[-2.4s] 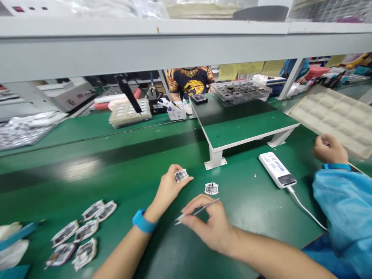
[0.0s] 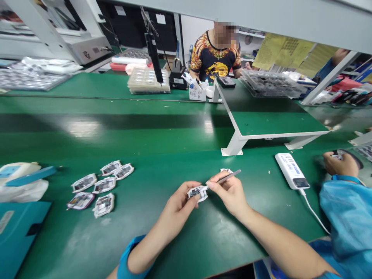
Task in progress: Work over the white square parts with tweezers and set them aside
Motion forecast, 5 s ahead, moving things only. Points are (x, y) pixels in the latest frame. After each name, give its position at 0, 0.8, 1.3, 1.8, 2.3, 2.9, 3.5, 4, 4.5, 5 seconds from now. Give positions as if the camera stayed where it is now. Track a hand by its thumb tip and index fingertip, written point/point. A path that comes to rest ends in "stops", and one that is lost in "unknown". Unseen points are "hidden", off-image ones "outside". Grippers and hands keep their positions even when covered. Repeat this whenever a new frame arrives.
metal tweezers: (224, 179) (227, 178) (223, 178) (222, 178) (223, 179) (222, 181) (224, 181) (222, 181) (225, 194) (224, 187)
white square part: (198, 194) (201, 193) (200, 194) (202, 195) (202, 194) (201, 195) (198, 195) (197, 199) (194, 200) (194, 201)
left hand: (201, 195)/(203, 187) (198, 186)/(203, 185) (199, 189)/(203, 188) (201, 193)/(205, 189) (201, 197)/(205, 187) (201, 193)/(204, 187) (196, 186)/(202, 183) (199, 186)/(204, 189) (199, 188)/(202, 191) (197, 189)/(200, 194)
right hand: (208, 183)/(211, 183) (211, 181)/(213, 182) (207, 183)/(210, 183) (207, 182)/(210, 183) (208, 183)/(210, 183) (208, 185)/(211, 185) (209, 185)/(212, 181) (208, 185)/(210, 184) (205, 196)/(206, 198) (206, 191)/(208, 192)

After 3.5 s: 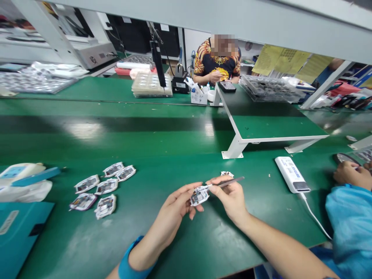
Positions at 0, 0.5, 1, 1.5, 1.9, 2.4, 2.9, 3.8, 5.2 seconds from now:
metal tweezers: (225, 184) (223, 183) (226, 196) (224, 189) (224, 191) (222, 186) (223, 187) (225, 189) (230, 210)
white square part: (199, 196) (200, 200) (198, 201) (198, 202) (199, 203) (198, 202) (198, 200) (199, 199) (170, 146)
white square part: (227, 174) (227, 174) (227, 174) (227, 174) (227, 174) (227, 174) (227, 174) (227, 174) (219, 176)
left hand: (197, 188)/(203, 185) (200, 188)/(205, 191) (200, 190)/(203, 193) (199, 191)/(201, 196) (202, 192)/(202, 197) (201, 191)/(201, 197) (201, 192)/(204, 194) (202, 194)/(204, 192) (220, 183)/(214, 173)
right hand: (210, 187)/(213, 184) (209, 187)/(211, 187) (206, 198)/(207, 200) (208, 193)/(209, 194) (208, 195)/(208, 195) (208, 192)/(210, 191) (208, 191)/(210, 190) (208, 193)/(208, 191) (212, 217)/(212, 214)

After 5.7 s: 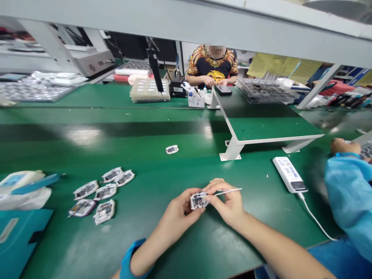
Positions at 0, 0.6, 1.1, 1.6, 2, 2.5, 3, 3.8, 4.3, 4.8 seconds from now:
metal tweezers: (223, 192) (217, 199) (221, 183) (222, 184) (222, 187) (222, 187) (222, 182) (222, 180) (223, 182) (221, 185)
left hand: (206, 208)/(204, 195) (205, 207)/(204, 196) (197, 192)/(200, 191) (197, 193)/(201, 190) (197, 193)/(202, 189) (199, 193)/(203, 188) (202, 201)/(203, 188) (203, 203)/(204, 188) (202, 202)/(203, 187) (200, 193)/(200, 190)
right hand: (204, 196)/(206, 196) (200, 203)/(200, 204) (206, 187)/(209, 187) (206, 189)/(209, 188) (206, 191)/(207, 190) (206, 192)/(209, 192) (206, 187)/(210, 187) (207, 185)/(211, 185) (207, 186)/(211, 186) (206, 188)/(208, 188)

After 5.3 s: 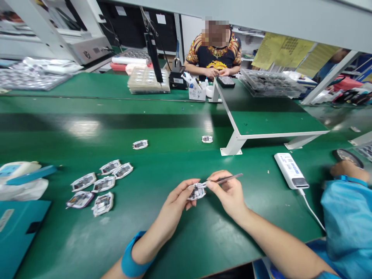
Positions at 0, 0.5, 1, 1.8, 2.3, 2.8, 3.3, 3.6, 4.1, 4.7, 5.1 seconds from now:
metal tweezers: (224, 180) (220, 177) (221, 177) (221, 178) (221, 179) (224, 178) (222, 181) (222, 182) (225, 199) (225, 200) (222, 185)
white square part: (196, 191) (198, 194) (199, 193) (200, 195) (200, 196) (198, 193) (197, 197) (197, 198) (195, 198) stops
left hand: (197, 185)/(200, 183) (197, 187)/(203, 185) (198, 191)/(203, 184) (200, 196)/(204, 186) (200, 197)/(205, 188) (195, 186)/(201, 185) (196, 185)/(201, 190) (197, 185)/(201, 191) (196, 186)/(198, 191) (197, 187)/(199, 194) (199, 188)/(200, 195)
right hand: (207, 184)/(210, 182) (204, 184)/(208, 183) (205, 181)/(208, 182) (206, 183)/(210, 183) (204, 185)/(209, 185) (208, 182)/(211, 180) (206, 186)/(209, 183) (206, 187)/(210, 186) (204, 201)/(204, 202) (203, 200)/(203, 203) (204, 191)/(206, 190)

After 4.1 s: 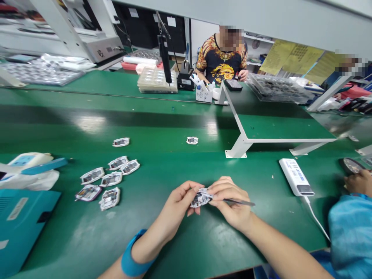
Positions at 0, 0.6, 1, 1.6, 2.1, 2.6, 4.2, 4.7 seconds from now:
metal tweezers: (232, 201) (232, 202) (228, 187) (227, 188) (231, 188) (229, 190) (234, 195) (233, 183)
white square part: (201, 198) (200, 200) (201, 201) (201, 199) (205, 196) (206, 196) (194, 138) (194, 138)
white square part: (192, 140) (192, 140) (192, 140) (192, 140) (192, 140) (192, 140) (194, 151) (211, 192)
left hand: (203, 186)/(204, 191) (204, 188)/(204, 194) (205, 188)/(205, 196) (206, 188)/(203, 196) (206, 191)/(206, 190) (204, 189)/(206, 191) (192, 157)/(181, 151) (210, 200)/(209, 183)
right hand: (211, 202)/(211, 203) (210, 201)/(211, 203) (211, 192)/(213, 191) (211, 192)/(212, 192) (213, 190)/(214, 190) (211, 193)/(211, 192) (216, 195)/(219, 194) (215, 185)/(217, 183)

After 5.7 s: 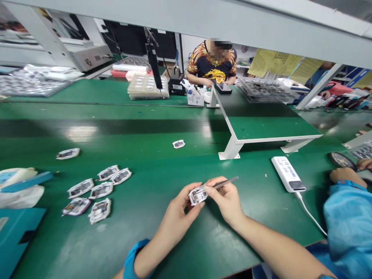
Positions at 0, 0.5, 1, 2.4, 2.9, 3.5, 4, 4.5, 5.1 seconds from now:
left hand: (203, 202)/(202, 186) (200, 199)/(197, 180) (201, 197)/(201, 184) (200, 201)/(203, 190) (201, 201)/(202, 189) (202, 200)/(201, 187) (200, 197)/(202, 187) (196, 194)/(200, 191) (195, 195)/(200, 191)

